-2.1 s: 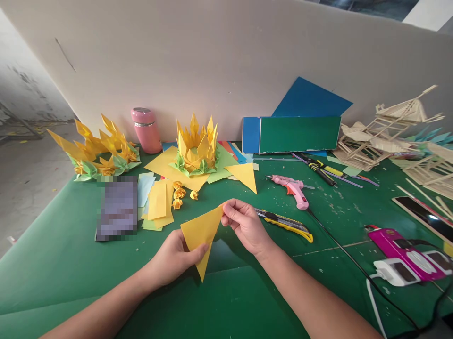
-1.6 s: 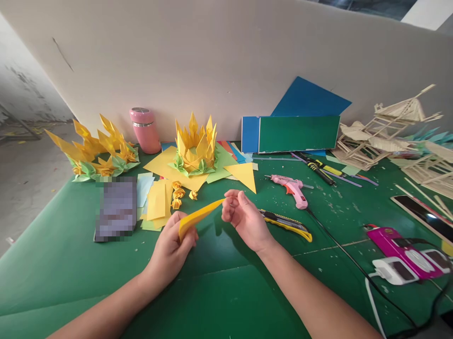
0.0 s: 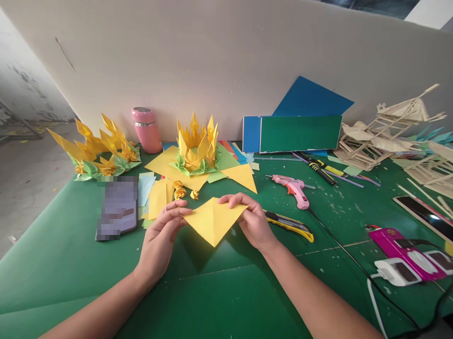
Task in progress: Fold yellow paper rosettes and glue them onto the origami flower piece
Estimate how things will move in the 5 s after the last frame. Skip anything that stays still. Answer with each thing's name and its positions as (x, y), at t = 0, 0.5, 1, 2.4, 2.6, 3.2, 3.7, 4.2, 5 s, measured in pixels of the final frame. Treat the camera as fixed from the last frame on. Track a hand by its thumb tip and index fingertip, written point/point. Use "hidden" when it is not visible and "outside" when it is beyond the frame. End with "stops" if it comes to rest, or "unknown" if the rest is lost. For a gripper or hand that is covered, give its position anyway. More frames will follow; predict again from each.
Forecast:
yellow origami paper: (214, 220) (210, 220) (207, 227) (208, 234) (208, 235) (210, 245) (211, 248) (206, 243) (204, 234)
left hand: (181, 214)/(189, 216) (195, 222)/(193, 214) (201, 227)/(198, 222) (200, 232)/(199, 233) (199, 232)/(200, 234) (202, 233)/(201, 239) (203, 231)/(203, 238) (203, 230)/(197, 233) (206, 229)/(199, 233)
right hand: (233, 211)/(232, 211) (222, 214)/(221, 208) (212, 223)/(210, 216) (207, 226)/(206, 231) (207, 226)/(207, 232) (210, 230)/(209, 238) (209, 233)/(210, 239) (204, 233)/(207, 233) (203, 232)/(203, 228)

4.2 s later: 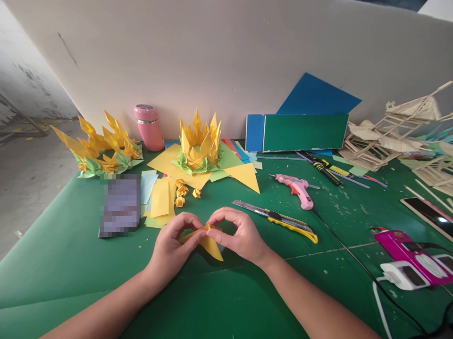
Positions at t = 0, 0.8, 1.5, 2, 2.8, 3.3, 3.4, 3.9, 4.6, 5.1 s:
yellow origami paper: (209, 242) (207, 232) (203, 227) (205, 226) (211, 239) (213, 237) (214, 237) (214, 234) (222, 224) (216, 226)
left hand: (205, 229)/(200, 232) (209, 228)/(201, 232) (205, 221)/(202, 226) (207, 221)/(204, 221) (208, 233)/(197, 221) (210, 235)/(209, 238) (211, 235)/(209, 241) (210, 231)/(212, 234) (208, 224)/(208, 229) (210, 226)/(204, 220)
right hand: (207, 231)/(209, 232) (206, 230)/(206, 226) (208, 224)/(208, 228) (209, 220)/(209, 225) (207, 228)/(207, 228) (212, 223)/(216, 228) (212, 222)/(216, 229) (207, 221)/(212, 228) (221, 209)/(228, 216) (217, 211)/(223, 217)

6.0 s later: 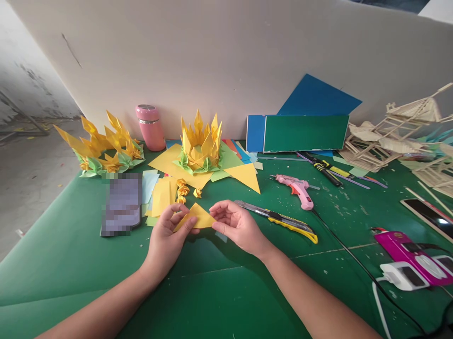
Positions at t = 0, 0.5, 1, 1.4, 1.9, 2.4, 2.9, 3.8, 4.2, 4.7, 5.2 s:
yellow origami paper: (197, 217) (205, 218) (206, 220) (208, 222) (203, 224) (201, 228) (201, 227) (201, 227) (199, 225) stops
left hand: (199, 217)/(187, 216) (202, 217)/(201, 214) (206, 222)/(204, 218) (209, 224)/(210, 220) (211, 225)/(212, 222) (213, 227)/(212, 222) (213, 227)/(212, 220) (213, 229)/(212, 220) (209, 226)/(208, 216) stops
right hand: (209, 226)/(210, 213) (212, 226)/(210, 215) (218, 220)/(211, 217) (218, 219)/(215, 218) (216, 219)/(212, 224) (214, 220)/(208, 227) (212, 220)/(209, 227) (214, 219)/(210, 227) (211, 223)/(204, 224) stops

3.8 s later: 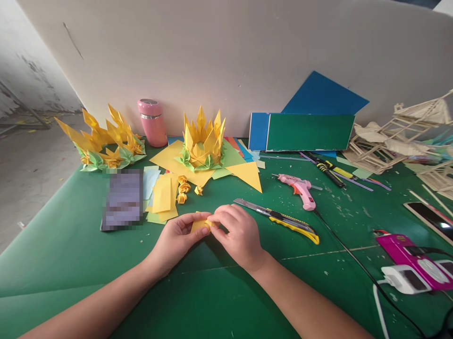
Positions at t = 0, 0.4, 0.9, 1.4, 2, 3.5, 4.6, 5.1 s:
yellow origami paper: (201, 224) (199, 222) (198, 221) (197, 221) (203, 223) (202, 222) (201, 213) (201, 217)
left hand: (214, 226)/(212, 217) (209, 224)/(208, 214) (209, 222)/(207, 213) (208, 221)/(206, 212) (212, 226)/(197, 212) (204, 216)/(203, 212) (198, 212)/(196, 206) (201, 215)/(198, 212)
right hand: (215, 217)/(211, 224) (211, 220)/(205, 221) (213, 223)/(204, 223) (214, 222)/(202, 220) (210, 222)/(211, 221) (209, 225)/(218, 217) (213, 219)/(216, 216) (215, 226)/(219, 229)

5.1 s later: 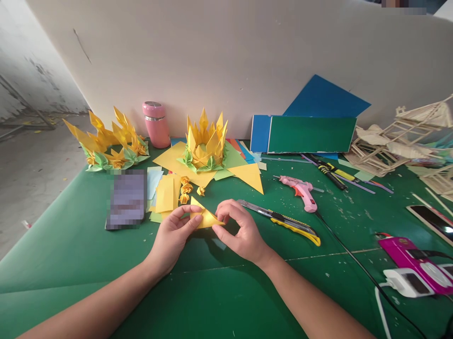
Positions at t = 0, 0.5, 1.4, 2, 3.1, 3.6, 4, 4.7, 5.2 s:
yellow origami paper: (204, 217) (202, 216) (201, 215) (200, 215) (202, 216) (203, 221) (203, 222) (206, 222) (208, 225)
left hand: (204, 215)/(200, 212) (207, 217)/(207, 215) (209, 224)/(208, 217) (208, 223)/(206, 218) (209, 219)/(205, 217) (210, 222)/(206, 222) (211, 222)/(207, 224) (215, 226)/(212, 220) (216, 228)/(214, 226)
right hand: (217, 226)/(222, 229) (214, 226)/(211, 227) (209, 227)/(210, 230) (208, 226)/(210, 229) (207, 231)/(209, 237) (205, 229)/(213, 235) (207, 225)/(217, 233) (210, 224)/(221, 232) (208, 225)/(220, 229)

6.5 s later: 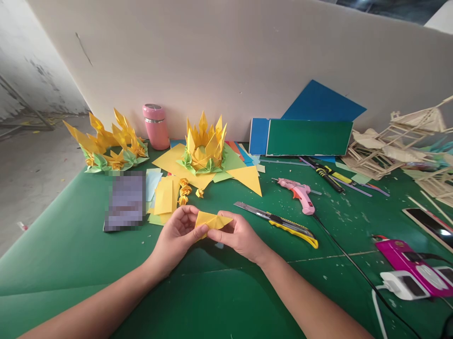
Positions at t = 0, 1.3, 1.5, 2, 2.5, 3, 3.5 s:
yellow origami paper: (210, 222) (215, 213) (220, 206) (218, 209) (219, 210) (215, 211) (214, 211)
left hand: (210, 224)/(199, 217) (222, 208)/(217, 208) (221, 200)/(225, 208) (220, 207)/(220, 211) (223, 209)/(221, 213) (224, 213)/(221, 214) (223, 211)/(217, 209)
right hand: (206, 233)/(217, 232) (221, 214)/(220, 215) (226, 206)/(223, 205) (224, 211)/(222, 215) (224, 210)/(224, 216) (222, 211)/(223, 217) (220, 212)/(223, 215)

